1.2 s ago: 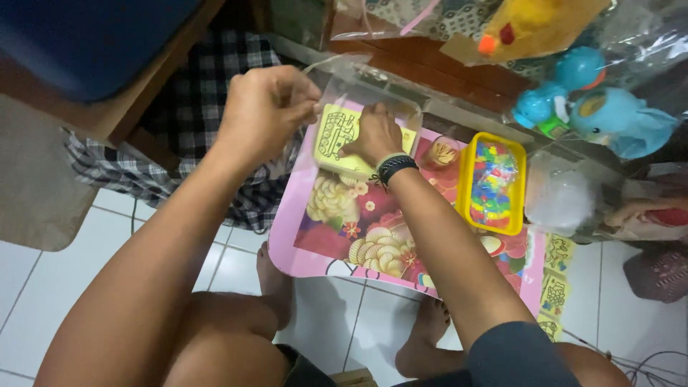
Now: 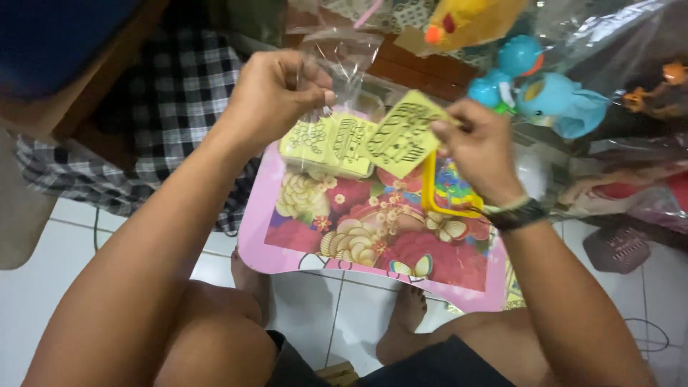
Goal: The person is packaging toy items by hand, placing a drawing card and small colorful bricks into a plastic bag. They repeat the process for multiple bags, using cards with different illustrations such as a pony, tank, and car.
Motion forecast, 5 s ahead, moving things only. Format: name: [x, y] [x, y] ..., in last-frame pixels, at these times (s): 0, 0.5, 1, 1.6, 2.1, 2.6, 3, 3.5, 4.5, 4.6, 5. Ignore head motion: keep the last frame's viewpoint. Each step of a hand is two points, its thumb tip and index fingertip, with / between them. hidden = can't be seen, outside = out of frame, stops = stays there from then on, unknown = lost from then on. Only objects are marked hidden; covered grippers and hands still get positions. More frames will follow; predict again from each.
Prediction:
yellow tank drawing card: [406, 133] [535, 102] [501, 132] [539, 102] [540, 102] [514, 117] [527, 107] [514, 159] [474, 223] [473, 205] [547, 104]
clear plastic bag: [331, 97] [431, 193] [433, 202] [432, 186] [434, 182] [434, 192] [433, 189] [430, 138] [435, 186] [426, 185] [438, 170]
left hand: [327, 99]/[325, 91] [438, 174]/[439, 168] [443, 173]/[445, 164] [442, 173]/[442, 167] [444, 172]/[446, 165] [443, 176]/[447, 169] [442, 176]/[448, 166] [417, 140]/[413, 133] [432, 188]/[437, 179] [424, 180]/[436, 162] [444, 159]/[446, 144]
right hand: [437, 128]/[438, 124] [580, 126]/[582, 125] [542, 141]/[542, 140] [578, 125]/[579, 121] [579, 124]/[578, 123] [555, 131]/[555, 131] [572, 125]/[572, 121] [555, 155]/[563, 158] [502, 204]/[502, 204] [506, 186]/[506, 188] [594, 125]/[590, 125]

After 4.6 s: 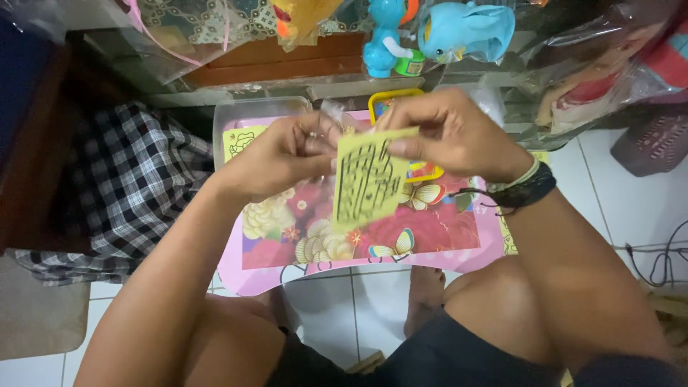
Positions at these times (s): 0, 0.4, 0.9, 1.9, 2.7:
yellow tank drawing card: [371, 177] [407, 52] [397, 55] [387, 89] [388, 79]
clear plastic bag: [325, 172] [341, 153] [342, 156] [340, 161] [342, 164]
left hand: [333, 166]/[334, 145] [342, 140]/[340, 124] [343, 137]/[345, 122] [339, 131]/[347, 113] [341, 142]/[353, 121]
right hand: [396, 149]/[397, 150] [459, 55]/[459, 56] [450, 62]/[451, 63] [427, 85]/[425, 87] [434, 80]/[434, 81]

